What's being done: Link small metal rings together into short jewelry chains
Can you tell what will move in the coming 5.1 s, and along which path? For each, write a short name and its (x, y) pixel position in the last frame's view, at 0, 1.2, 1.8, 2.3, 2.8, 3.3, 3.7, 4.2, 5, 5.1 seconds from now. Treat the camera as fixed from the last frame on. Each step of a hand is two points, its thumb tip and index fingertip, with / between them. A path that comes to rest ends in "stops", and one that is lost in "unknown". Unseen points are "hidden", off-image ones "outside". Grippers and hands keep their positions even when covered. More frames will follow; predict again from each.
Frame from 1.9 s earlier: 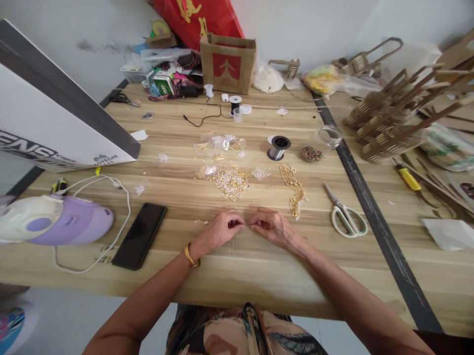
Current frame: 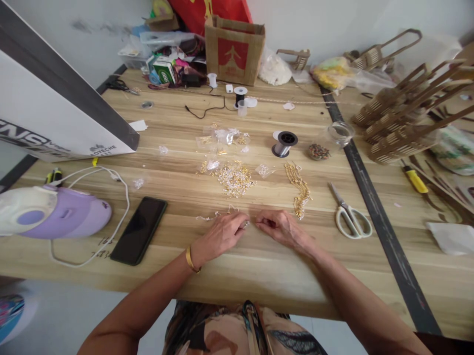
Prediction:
left hand: (243, 229)/(249, 226) (244, 216)/(242, 220) (245, 217)/(248, 219) (244, 230)/(241, 234) (246, 231)/(249, 229) (250, 231)/(251, 234) (247, 228)/(248, 231) (251, 231)/(253, 231) stops

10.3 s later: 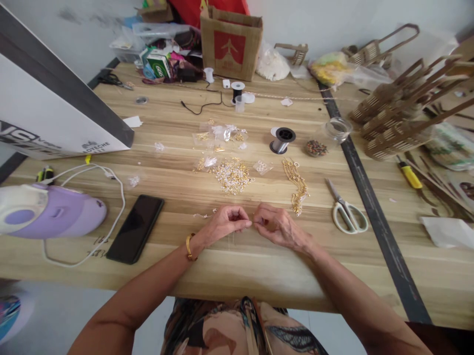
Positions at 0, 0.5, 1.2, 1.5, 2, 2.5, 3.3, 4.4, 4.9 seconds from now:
right hand: (257, 225)/(258, 229) (259, 226)/(259, 230) (253, 232)/(252, 236) (254, 231)/(252, 235) (253, 231)/(251, 234) (250, 226)/(250, 223) (250, 224)/(250, 226) (253, 218)/(252, 219) (254, 216)/(254, 217)

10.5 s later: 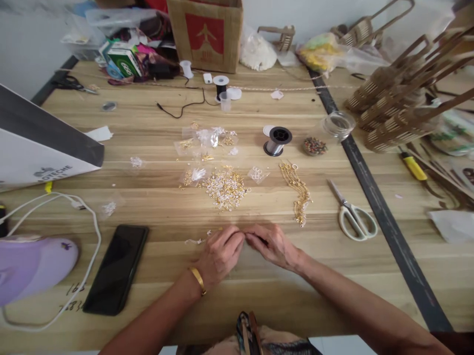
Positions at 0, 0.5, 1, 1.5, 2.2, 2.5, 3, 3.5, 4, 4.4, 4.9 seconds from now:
right hand: (249, 237)/(241, 238) (249, 241)/(245, 241) (250, 242)/(246, 242) (252, 239)/(250, 242) (253, 243)/(252, 234) (252, 241)/(247, 233) (251, 244)/(246, 235) (245, 244)/(240, 236) (247, 240)/(245, 239) stops

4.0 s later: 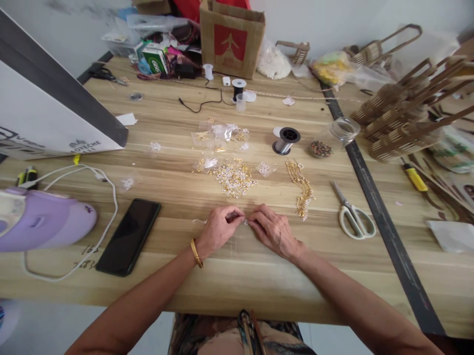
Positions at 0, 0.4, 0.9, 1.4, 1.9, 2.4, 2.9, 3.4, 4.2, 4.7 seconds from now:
left hand: (245, 218)/(246, 220) (245, 219)/(246, 222) (248, 219)/(245, 221) (249, 217)/(242, 216) (252, 218)/(248, 218) (253, 213)/(246, 208) (251, 214)/(245, 214) (254, 216)/(245, 215) (248, 208)/(248, 215) (248, 211)/(247, 214)

